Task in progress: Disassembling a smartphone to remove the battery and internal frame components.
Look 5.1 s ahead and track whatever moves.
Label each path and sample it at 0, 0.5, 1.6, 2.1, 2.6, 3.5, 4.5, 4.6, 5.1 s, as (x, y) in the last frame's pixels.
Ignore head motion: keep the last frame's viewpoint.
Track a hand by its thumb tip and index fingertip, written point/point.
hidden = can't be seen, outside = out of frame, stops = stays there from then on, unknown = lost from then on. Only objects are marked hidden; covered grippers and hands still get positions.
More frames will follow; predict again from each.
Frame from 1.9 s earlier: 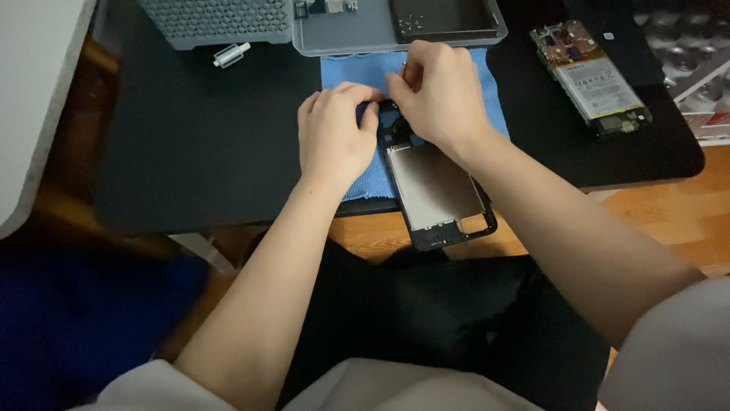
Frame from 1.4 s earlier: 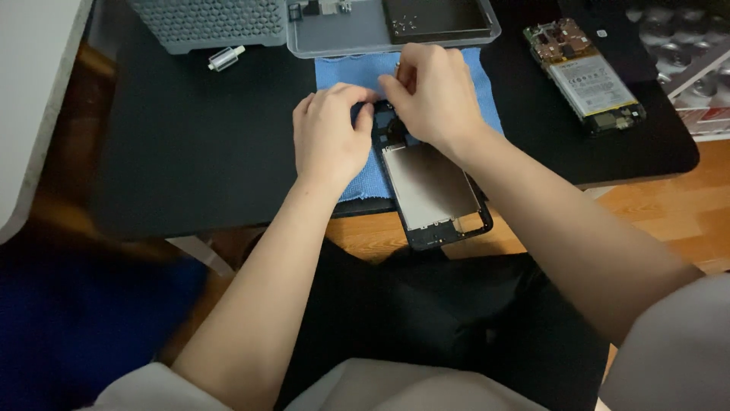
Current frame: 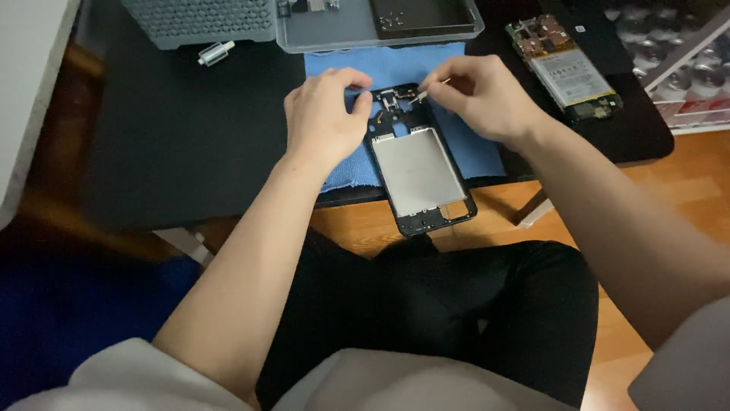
thin metal screwdriver bit: (430, 90) (431, 91) (408, 101) (407, 101) (406, 100) (407, 102) hidden hidden hidden
left hand: (366, 93)/(373, 85) (376, 102)/(385, 79) (384, 87)/(375, 89) (390, 83)/(358, 91) (385, 77)/(374, 86) (393, 84)/(381, 87) (394, 84)/(378, 79) (389, 83)/(378, 82) (387, 79)/(375, 70)
right hand: (428, 86)/(422, 95) (421, 96)/(417, 99) (418, 96)/(414, 97) (419, 92)/(414, 100) (418, 91)/(415, 98) (417, 92)/(419, 106) (419, 98)/(420, 106) stops

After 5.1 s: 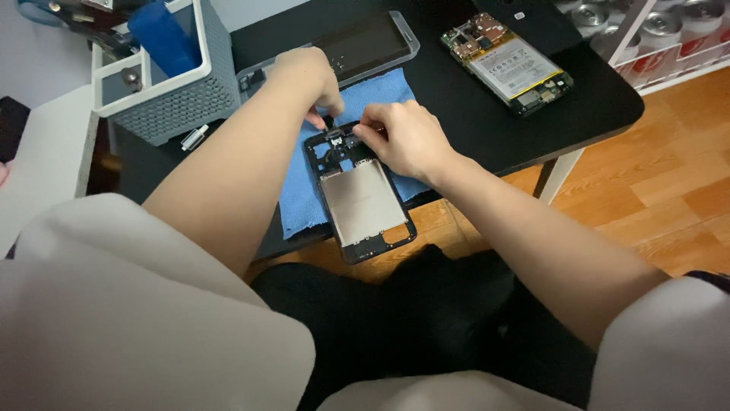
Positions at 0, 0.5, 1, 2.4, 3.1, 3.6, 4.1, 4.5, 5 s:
thin metal screwdriver bit: hidden hidden hidden hidden hidden hidden hidden (370, 126) (354, 98)
small black phone component: (328, 120) (319, 102) (312, 79) hidden hidden (296, 62) stops
left hand: (333, 117)/(321, 113) (328, 94)/(314, 95) (316, 70)/(302, 76) (331, 58)/(309, 63) (331, 54)/(310, 59) (303, 67)/(281, 63) (300, 60)/(286, 53) (310, 129)/(317, 114) (315, 147)/(316, 131)
right hand: (359, 130)/(365, 133) (357, 131)/(363, 134) (362, 128)/(370, 136) (362, 127)/(369, 137) (363, 127)/(368, 136) (363, 125)/(372, 137) (362, 127)/(366, 134) (358, 125)/(364, 130) (345, 112)/(351, 113)

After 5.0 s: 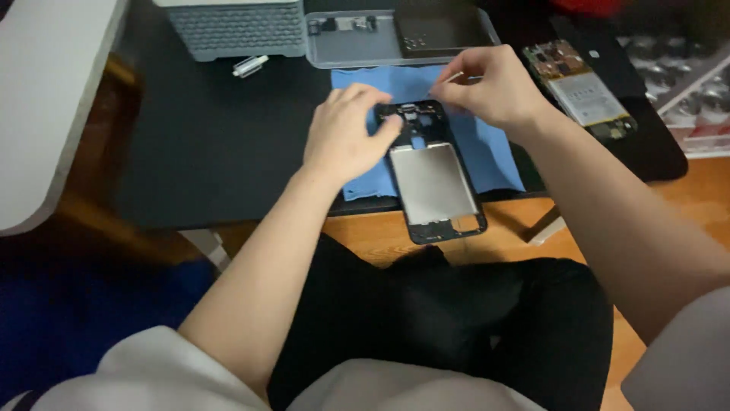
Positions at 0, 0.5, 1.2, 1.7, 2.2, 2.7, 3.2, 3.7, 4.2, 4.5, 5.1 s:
thin metal screwdriver bit: (449, 79) (418, 78) hidden hidden hidden hidden hidden hidden (449, 91) (466, 100) (463, 106)
left hand: (396, 115)/(393, 100) (402, 127)/(390, 101) (400, 130)/(391, 104) (401, 129)/(390, 104) (402, 129)/(391, 106) (403, 132)/(391, 105) (402, 129)/(391, 104) (403, 129)/(392, 105) (392, 105)/(395, 109) stops
right hand: (434, 90)/(440, 93) (407, 92)/(409, 95) (404, 94)/(404, 96) (389, 88)/(419, 94) (386, 79)/(409, 99) (396, 88)/(409, 81) (398, 81)/(413, 96) (419, 94)/(388, 78) (439, 93)/(435, 69) (454, 102)/(452, 80) (452, 108)/(448, 89)

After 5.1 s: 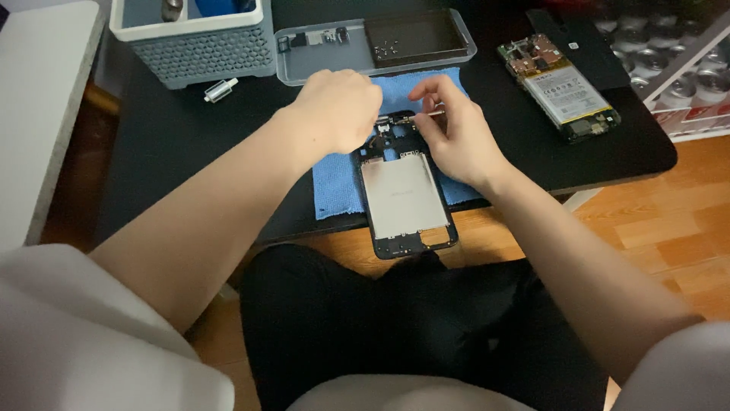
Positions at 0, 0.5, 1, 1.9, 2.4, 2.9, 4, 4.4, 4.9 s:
thin metal screwdriver bit: (429, 114) (428, 114) (435, 114) (432, 105) (401, 79) (400, 87) hidden hidden hidden
left hand: (364, 116)/(362, 120) (369, 117)/(364, 110) (427, 38)/(422, 45) (405, 17)/(411, 22) (353, 113)/(369, 105) (355, 118)/(373, 115) stops
right hand: (419, 117)/(412, 99) (417, 119)/(412, 103) (423, 107)/(424, 110) (417, 107)/(418, 105) (384, 80)/(394, 96) (382, 86)/(391, 100) (371, 90)/(390, 104) (388, 100)/(396, 100) (377, 102)/(403, 99)

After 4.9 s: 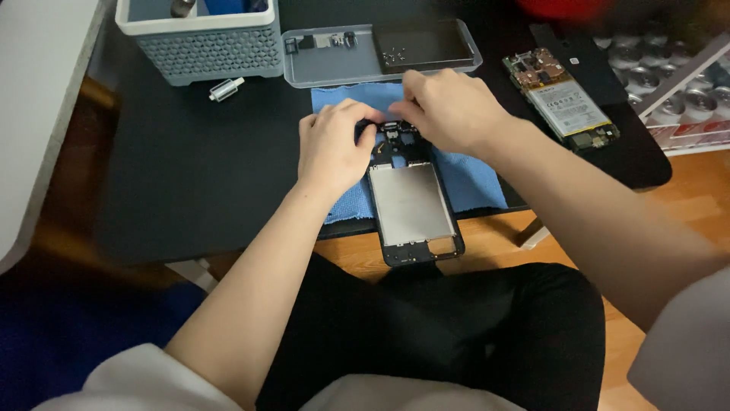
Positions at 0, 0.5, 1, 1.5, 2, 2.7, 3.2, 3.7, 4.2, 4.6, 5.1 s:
thin metal screwdriver bit: hidden hidden (423, 104) (439, 107) (446, 109) (457, 112) stops
small silver metal bracket: (390, 126) (390, 126) (390, 126) (390, 126) (390, 126) (390, 126) (390, 126) (390, 126) (393, 104) (395, 85) (368, 21)
left hand: (370, 125)/(383, 123) (370, 125)/(384, 121) (379, 118)/(388, 114) (394, 115)/(397, 129) (388, 127)/(394, 124) (440, 45)/(444, 50) (453, 35)/(456, 41) (378, 123)/(379, 120) (390, 118)/(385, 126) (388, 91)/(393, 95) (360, 16)/(365, 20)
right hand: (393, 106)/(418, 105) (404, 114)/(401, 115) (409, 109)/(401, 97) (426, 109)/(419, 95) (432, 112)/(426, 102) (447, 115)/(440, 109) (448, 112)/(439, 109) (444, 112)/(434, 109) (444, 117)/(434, 115) stops

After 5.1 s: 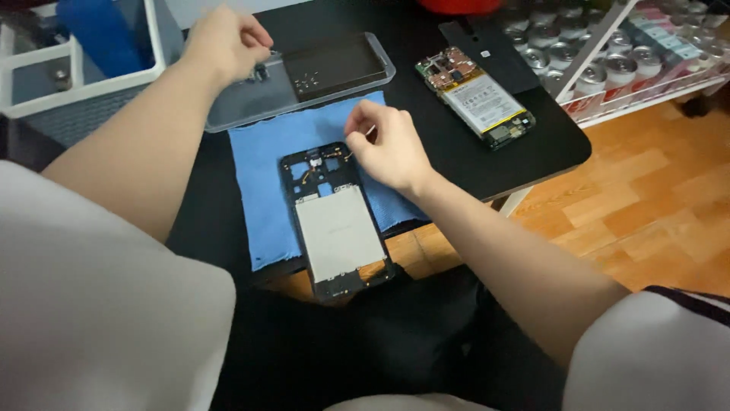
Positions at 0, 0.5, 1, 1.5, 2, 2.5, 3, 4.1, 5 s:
thin metal screwdriver bit: (365, 135) (368, 130) (369, 129) (370, 129) (369, 130) (365, 107) (326, 133) hidden hidden
left hand: (264, 49)/(270, 52) (257, 47)/(268, 46) (267, 55)/(269, 45) (267, 57)/(269, 47) (260, 43)/(264, 41) (290, 152)/(301, 143) (296, 162)/(304, 151) stops
right hand: (357, 137)/(348, 141) (357, 132)/(347, 136) (355, 132)/(347, 135) (355, 131)/(347, 135) (357, 132)/(347, 135) (341, 115)/(352, 131) (311, 141)/(320, 148) (303, 145)/(319, 150) (297, 140)/(324, 150)

